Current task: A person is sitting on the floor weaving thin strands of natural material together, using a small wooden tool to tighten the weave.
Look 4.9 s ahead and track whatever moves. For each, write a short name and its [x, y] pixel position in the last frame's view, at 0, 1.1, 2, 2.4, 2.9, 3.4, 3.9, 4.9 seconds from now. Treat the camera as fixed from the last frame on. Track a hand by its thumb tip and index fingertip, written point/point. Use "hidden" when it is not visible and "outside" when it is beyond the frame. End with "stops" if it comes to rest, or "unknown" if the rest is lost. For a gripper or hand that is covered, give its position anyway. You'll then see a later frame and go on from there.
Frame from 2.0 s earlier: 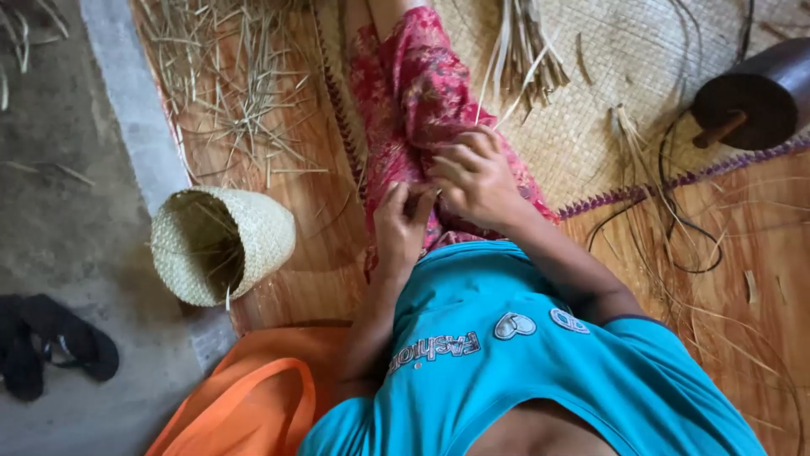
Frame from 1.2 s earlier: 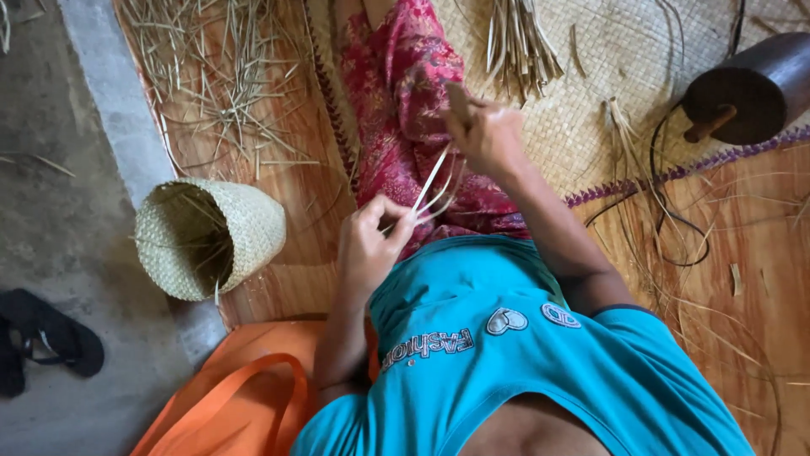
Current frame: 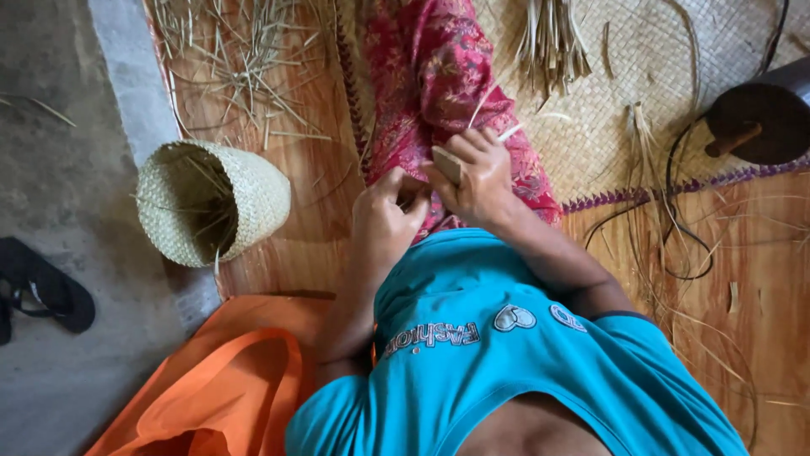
small flat wooden tool: [447, 166] [436, 153] [502, 81] [498, 95] [446, 138] [481, 103] [511, 83] [517, 86]
long thin reed strand: [487, 127] [478, 126] [432, 183] [385, 165] [371, 186] [450, 179] [434, 188] [420, 199]
left hand: [429, 193]/[423, 194] [434, 184]/[430, 174] [381, 247]/[376, 257] [278, 209]/[269, 187] [440, 176]/[434, 173] [441, 203]/[435, 207] [376, 257]/[372, 261] [350, 271]/[351, 278]
right hand: [424, 166]/[433, 158] [419, 154]/[429, 150] [490, 76]/[499, 102] [485, 89]/[497, 121] [431, 149]/[444, 141] [468, 109]/[487, 123] [495, 78]/[510, 117] [496, 83]/[502, 117]

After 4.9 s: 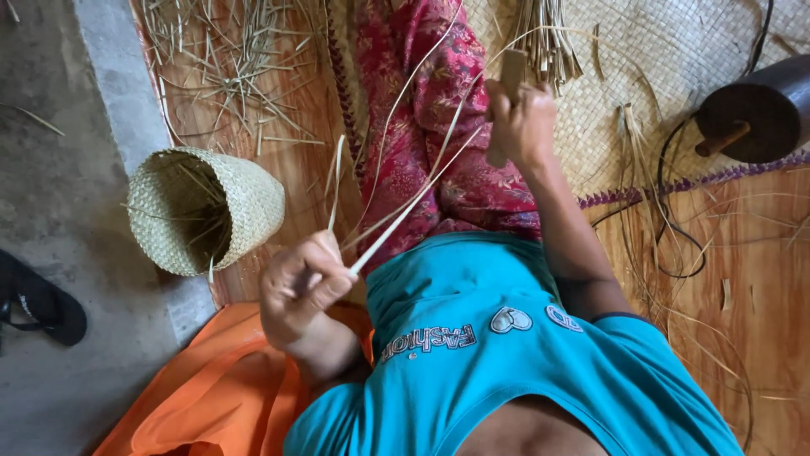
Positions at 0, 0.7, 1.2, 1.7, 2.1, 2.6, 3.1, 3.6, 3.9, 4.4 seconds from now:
small flat wooden tool: [509, 89] [462, 153] [477, 159] [489, 153] [472, 165] [468, 176] [472, 192] [522, 124] [482, 121] [468, 124]
long thin reed strand: [415, 203] [426, 153] [408, 135] [434, 127] [427, 139] [424, 147] [410, 142] [420, 134] [433, 110] [425, 100]
left hand: [347, 277]/[348, 284] [422, 152]/[418, 143] [365, 91]/[362, 83] [433, 127]/[433, 126] [420, 127]/[422, 121] [401, 108]/[401, 104] [367, 85]/[366, 79] [402, 101]/[403, 94] [450, 124]/[450, 116] [428, 103]/[431, 94]
right hand: [488, 86]/[494, 120] [428, 177]/[435, 163] [448, 177]/[450, 169] [460, 158]/[459, 165] [451, 180]/[448, 183] [444, 186]/[447, 191] [448, 201]/[449, 201] [498, 117]/[486, 106] [448, 147]/[451, 138] [447, 140]/[448, 135]

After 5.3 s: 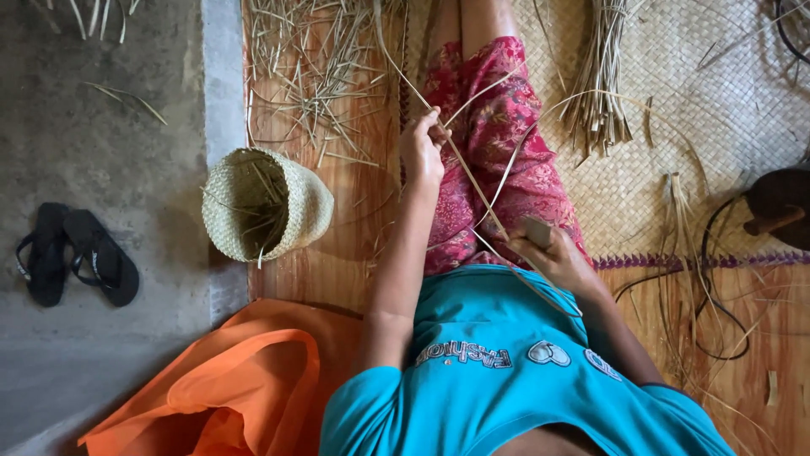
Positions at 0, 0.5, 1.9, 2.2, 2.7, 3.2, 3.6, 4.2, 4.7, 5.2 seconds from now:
small flat wooden tool: [537, 233] [562, 255] [555, 166] [585, 145] [510, 154] [560, 126] [565, 133] [499, 175] [540, 145] [614, 143]
long thin reed strand: [471, 180] [479, 192] [515, 169] [511, 169] [496, 182] [476, 216] [443, 178] [412, 217] [502, 203] [476, 167]
left hand: [435, 114]/[436, 109] [420, 99]/[420, 94] [513, 193]/[510, 191] [473, 183]/[474, 177] [493, 194]/[490, 199] [417, 272]/[411, 281] [300, 196]/[286, 166] [487, 209]/[483, 205] [494, 217]/[488, 223] [465, 201]/[465, 200]
right hand: [514, 248]/[511, 245] [529, 271]/[526, 270] [522, 174]/[516, 162] [577, 130]/[568, 142] [494, 159]/[502, 152] [546, 116]/[552, 146] [553, 124]/[555, 141] [483, 173]/[492, 168] [526, 136]/[536, 147] [613, 136]/[596, 138]

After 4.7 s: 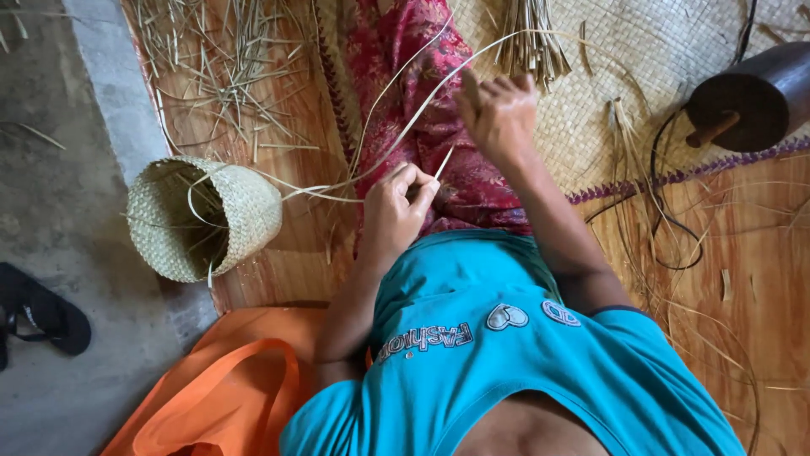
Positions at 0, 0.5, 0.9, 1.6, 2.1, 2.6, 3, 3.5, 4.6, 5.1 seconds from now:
small flat wooden tool: [472, 95] [549, 78] [445, 154] [446, 168] [441, 178] [464, 190] [453, 172] [460, 142] [397, 147] [382, 109]
long thin reed strand: [440, 168] [404, 135] [401, 131] [400, 120] [396, 140] [391, 139] [413, 111] [416, 71] [370, 140] [365, 146]
left hand: [435, 186]/[430, 193] [400, 176]/[400, 174] [410, 149]/[407, 146] [409, 131]/[406, 126] [369, 94]/[365, 89] [304, 54]/[311, 46] [412, 100]/[417, 94] [396, 98]/[398, 95] [376, 157]/[376, 164] [374, 179]/[370, 166]
right hand: [454, 89]/[469, 97] [547, 71]/[530, 75] [413, 170]/[419, 149] [428, 173]/[425, 174] [431, 192]/[428, 198] [444, 207]/[443, 215] [435, 181]/[432, 180] [439, 119]/[424, 110] [399, 173]/[390, 161] [364, 129]/[386, 131]

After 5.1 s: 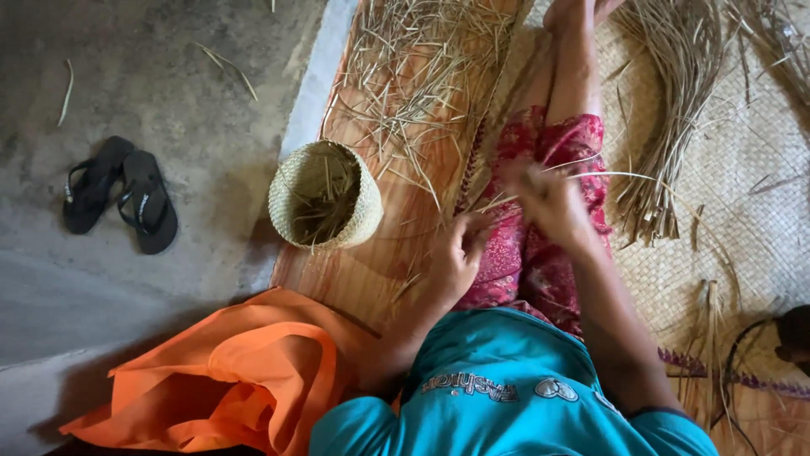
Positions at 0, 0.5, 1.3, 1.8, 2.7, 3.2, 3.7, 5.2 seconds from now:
small flat wooden tool: [525, 184] [585, 256] [593, 270] [599, 279] [582, 251] [575, 238] [543, 239] [550, 258]
long thin reed strand: [496, 204] [556, 244] [617, 233] [591, 253] [616, 230] [546, 210] [575, 236] [555, 238]
left hand: [490, 231]/[493, 220] [550, 251]/[549, 247] [462, 198]/[459, 203] [595, 260]/[595, 262] [477, 205]/[478, 200] [524, 213]/[524, 209] [537, 235]/[534, 236] [550, 254]/[543, 250]
right hand: [504, 191]/[517, 201] [567, 249]/[570, 246] outside [580, 268]/[585, 256] outside [580, 255]/[561, 253] [547, 230]/[538, 243] [557, 244]/[546, 264]

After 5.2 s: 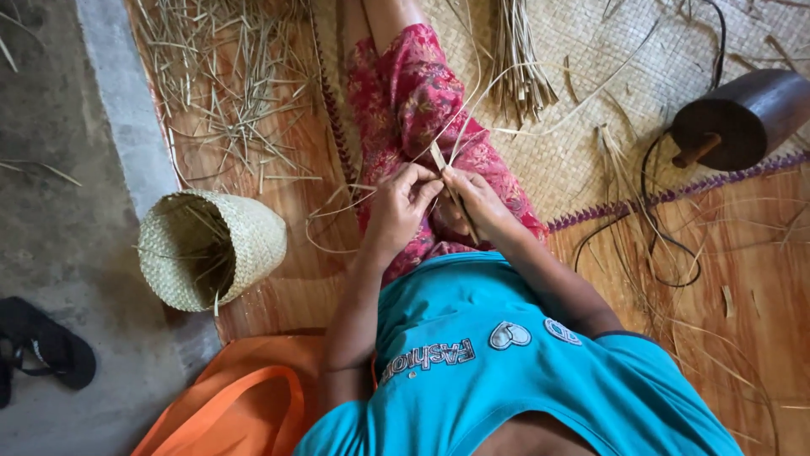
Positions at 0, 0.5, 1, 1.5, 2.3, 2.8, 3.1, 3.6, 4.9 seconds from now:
small flat wooden tool: [451, 187] [478, 183] [485, 177] [470, 173] [461, 196] [469, 192] [449, 195] [477, 187] [443, 191]
long thin reed strand: [444, 167] [432, 184] [424, 193] [429, 187] [434, 194] [435, 192] [454, 176] [436, 188] [415, 186]
left hand: [443, 187]/[438, 185] [385, 203]/[383, 204] [306, 195]/[300, 166] [361, 210]/[369, 187] [422, 206]/[419, 204] [343, 196]/[348, 184] [445, 204]/[438, 198] [400, 210]/[395, 210] [415, 190]/[418, 192]
right hand: [451, 171]/[450, 195] [483, 156]/[481, 188] [487, 154]/[482, 180] [467, 160]/[463, 178] [461, 172]/[461, 201] [465, 178]/[469, 199] [450, 187]/[452, 209] [480, 165]/[479, 193] [444, 212]/[450, 177]

